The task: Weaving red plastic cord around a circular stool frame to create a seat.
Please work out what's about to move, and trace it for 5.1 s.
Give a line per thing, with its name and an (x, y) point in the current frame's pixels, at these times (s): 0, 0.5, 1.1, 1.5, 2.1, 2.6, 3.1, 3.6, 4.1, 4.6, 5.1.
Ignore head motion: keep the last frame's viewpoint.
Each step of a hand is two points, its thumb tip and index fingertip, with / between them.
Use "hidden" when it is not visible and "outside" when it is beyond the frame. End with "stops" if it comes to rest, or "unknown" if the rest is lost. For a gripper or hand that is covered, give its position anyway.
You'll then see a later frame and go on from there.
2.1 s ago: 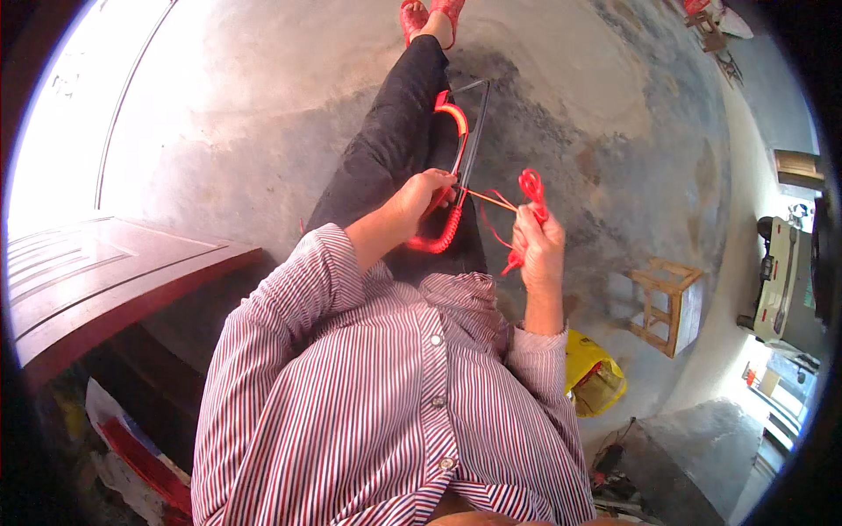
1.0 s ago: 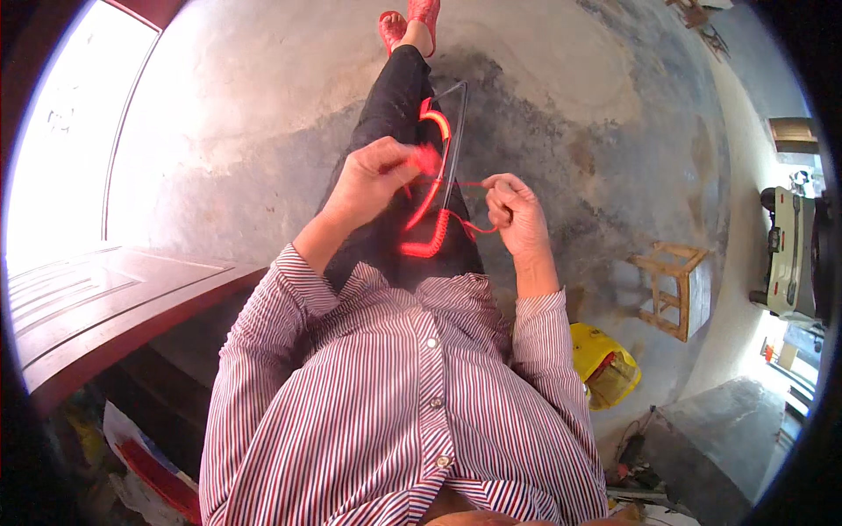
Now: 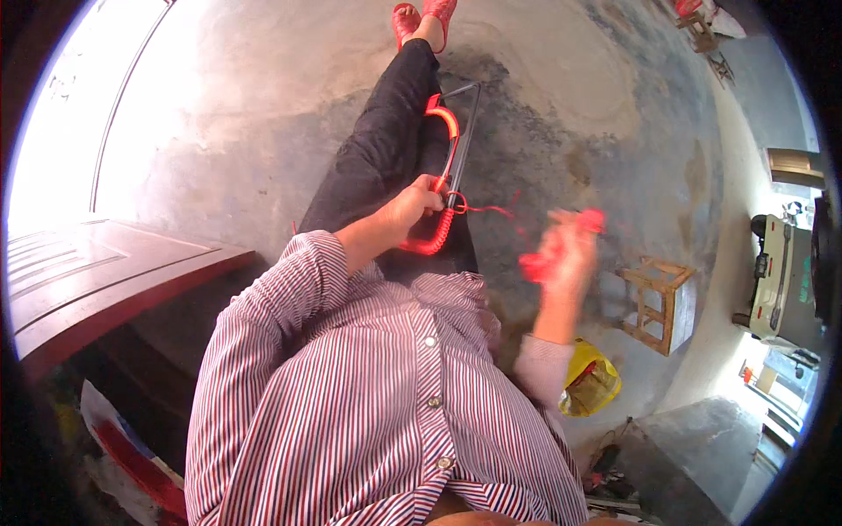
bundle of red plastic cord: (563, 243) (489, 232) (424, 214) (500, 197) (654, 318) (533, 256) (429, 202) (557, 234) (654, 417) (427, 204) (499, 179)
left hand: (438, 206)/(447, 193) (442, 206)/(448, 194) (430, 198)/(417, 199) (473, 167)/(465, 186) (440, 198)/(445, 182) (453, 224)/(462, 203) (417, 185)/(432, 174) (445, 200)/(451, 189) (445, 198)/(447, 173) (429, 194)/(416, 193) (448, 158)/(450, 172)
right hand: (565, 222)/(561, 216) (475, 236)/(473, 227) (445, 216)/(446, 202) (517, 201)/(520, 176) (670, 313)/(656, 317) (545, 246)/(531, 262) (477, 195)/(468, 188) (590, 237)/(588, 237) (739, 384)/(714, 376) (464, 220)/(461, 209) (521, 182)/(512, 174)

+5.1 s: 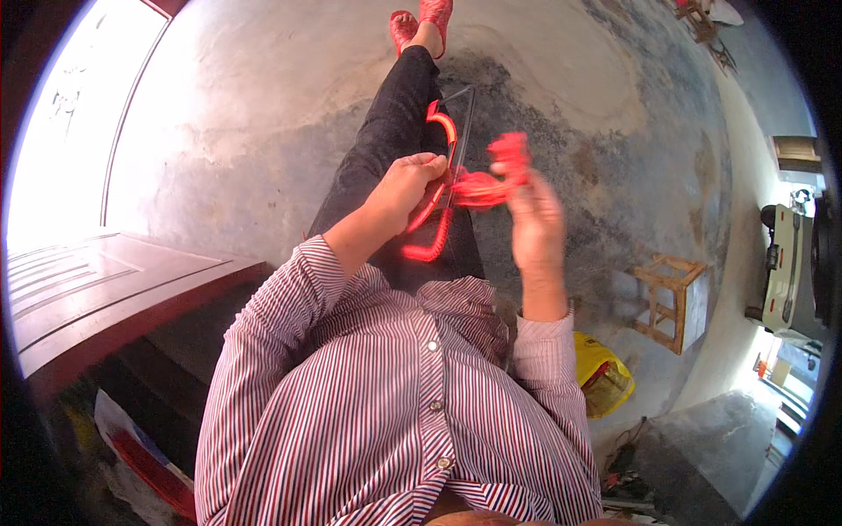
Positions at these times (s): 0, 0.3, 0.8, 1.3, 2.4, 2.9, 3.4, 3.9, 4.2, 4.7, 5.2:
bundle of red plastic cord: (493, 181) (639, 275) (490, 261) (395, 198) (581, 247) (432, 203) (614, 235) (642, 284) (479, 234) (427, 205) (435, 171)
left hand: (444, 163)/(446, 176) (450, 183)/(444, 176) (492, 254)/(504, 233) (426, 208)/(437, 197) (454, 173)/(450, 167) (430, 180)/(420, 188) (450, 180)/(444, 180) (432, 198)/(432, 172) (473, 239)/(480, 246) (420, 201)/(428, 196) (420, 161)/(420, 163)
right hand: (516, 183)/(507, 175) (656, 283)/(644, 277) (513, 240)/(491, 238) (451, 213)/(449, 205) (582, 254)/(604, 225) (460, 205)/(461, 195) (646, 221)/(623, 227) (680, 277)/(664, 279) (494, 247)/(453, 248) (523, 182)/(514, 179) (521, 192)/(503, 177)

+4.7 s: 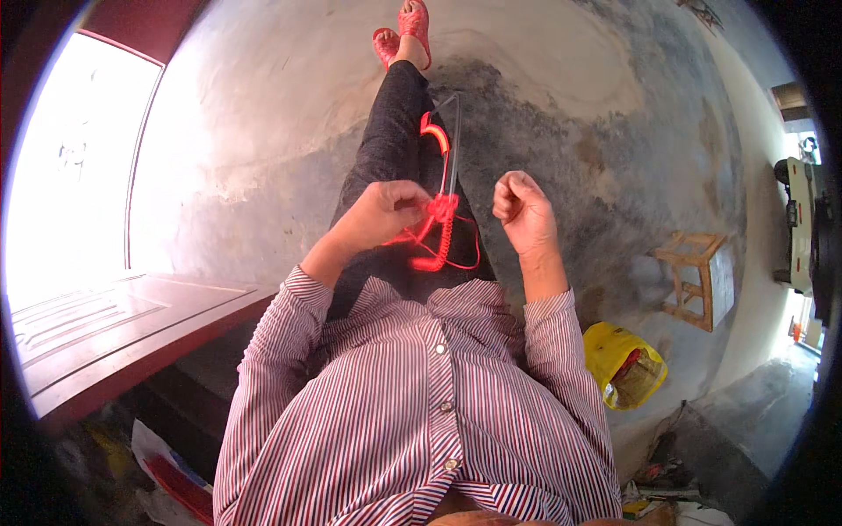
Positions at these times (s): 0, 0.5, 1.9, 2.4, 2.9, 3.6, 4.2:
bundle of red plastic cord: (426, 216) (428, 182) (505, 232) (544, 264) (435, 209) (724, 338) (457, 213)
metal stool frame with red wrapping: (441, 181) (441, 181) (445, 195) (427, 192) (427, 192) (451, 195) (438, 177)
left hand: (419, 213)/(426, 207) (412, 175)/(412, 176) (448, 227)/(455, 212) (468, 226)/(468, 201) (423, 194)/(421, 199) (451, 208)/(454, 203) (444, 194)/(462, 192)
right hand: (519, 178)/(510, 177) (516, 189)/(496, 177) (490, 233)/(495, 226) (535, 258)/(535, 251) (462, 225)/(467, 209) (752, 340)/(740, 345) (506, 247)/(476, 258)

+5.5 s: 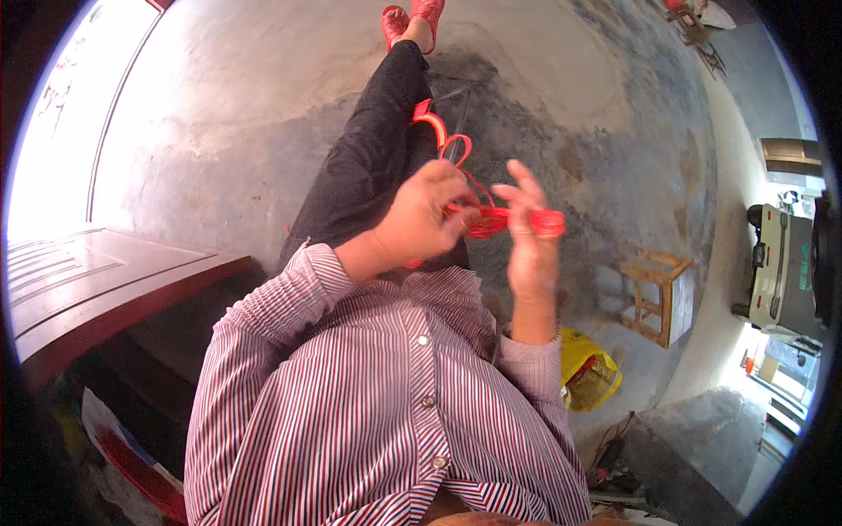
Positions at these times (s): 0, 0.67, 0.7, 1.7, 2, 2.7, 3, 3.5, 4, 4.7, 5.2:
bundle of red plastic cord: (507, 221) (488, 208) (495, 210) (425, 202) (459, 196) (467, 202) (518, 209) (525, 234) (480, 248) (399, 176) (636, 285)
metal stool frame with red wrapping: (443, 160) (436, 180) (436, 180) (436, 177) (438, 171) (439, 178) (436, 178) (432, 179) (435, 170) (433, 178) (438, 181)
left hand: (466, 212)/(468, 200) (435, 207)/(445, 196) (435, 207)/(444, 197) (414, 197)/(407, 197) (453, 176)/(451, 188) (435, 187)/(433, 182) (429, 183)/(442, 187) (430, 196)/(433, 197) (484, 248)/(491, 229) (418, 210)/(421, 203) (435, 206)/(446, 194)
right hand: (525, 205)/(498, 193) (472, 208)/(474, 205) (477, 206)/(481, 203) (438, 213)/(442, 199) (456, 205)/(466, 179) (466, 193)/(457, 203) (510, 195)/(498, 201) (516, 227)/(517, 240) (496, 235)/(458, 233) (439, 215)/(443, 208) (666, 270)/(661, 272)

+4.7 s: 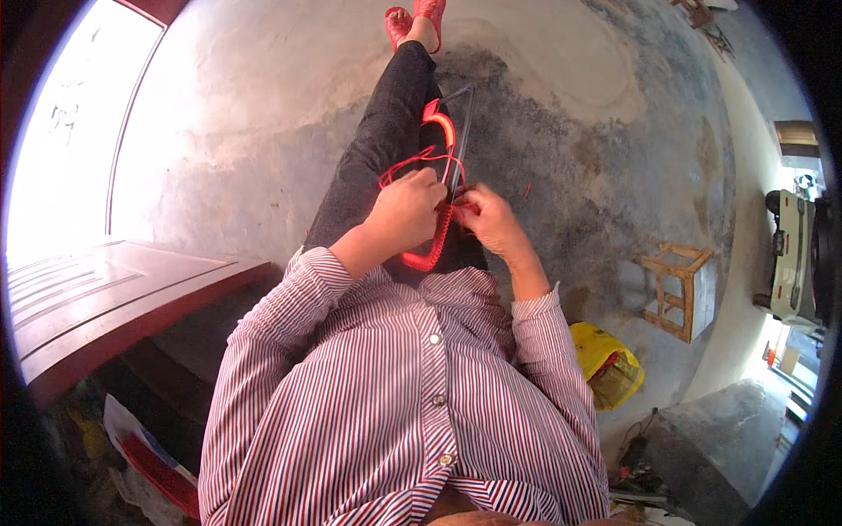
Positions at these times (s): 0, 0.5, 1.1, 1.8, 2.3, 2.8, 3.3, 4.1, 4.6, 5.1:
bundle of red plastic cord: (410, 178) (655, 278) (517, 225) (427, 204) (546, 192) (550, 202) (558, 218) (430, 179) (525, 207) (575, 240)
left hand: (431, 211)/(434, 203) (448, 206)/(459, 193) (446, 203)/(456, 193) (433, 199)/(416, 203) (471, 178)/(466, 189) (448, 186)/(441, 183) (444, 197)/(449, 194) (411, 167)/(419, 168) (436, 184)/(437, 171) (446, 205)/(459, 196)
right hand: (452, 214)/(456, 207) (685, 262)/(680, 264) (503, 228)/(503, 222) (465, 228)/(463, 219) (568, 190)/(557, 166) (546, 190)/(526, 185) (556, 217)/(554, 220) (501, 186)/(486, 185) (572, 210)/(565, 200) (584, 226)/(582, 207)

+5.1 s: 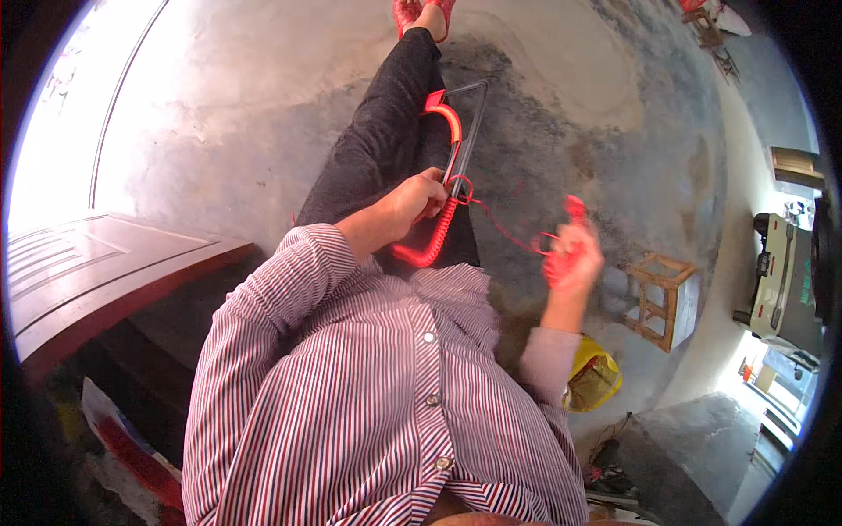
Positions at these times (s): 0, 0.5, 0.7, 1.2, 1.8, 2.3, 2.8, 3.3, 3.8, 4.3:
bundle of red plastic cord: (568, 243) (482, 235) (528, 222) (427, 200) (672, 248) (498, 182) (494, 204) (460, 210) (515, 222) (490, 233)
left hand: (443, 197)/(456, 189) (440, 196)/(451, 191) (446, 197)/(453, 184) (431, 192)/(413, 196) (455, 173)/(449, 177) (438, 192)/(454, 183) (442, 173)/(455, 186) (444, 177)/(450, 191) (450, 191)/(448, 192) (480, 235)/(494, 217)
right hand: (579, 230)/(578, 211) (490, 218)/(495, 212) (546, 215)/(542, 180) (442, 207)/(441, 197) (692, 241)/(685, 240) (493, 180)/(489, 192) (488, 196)/(477, 210) (437, 215)/(435, 229) (508, 225)/(509, 244) (497, 232)/(478, 237)

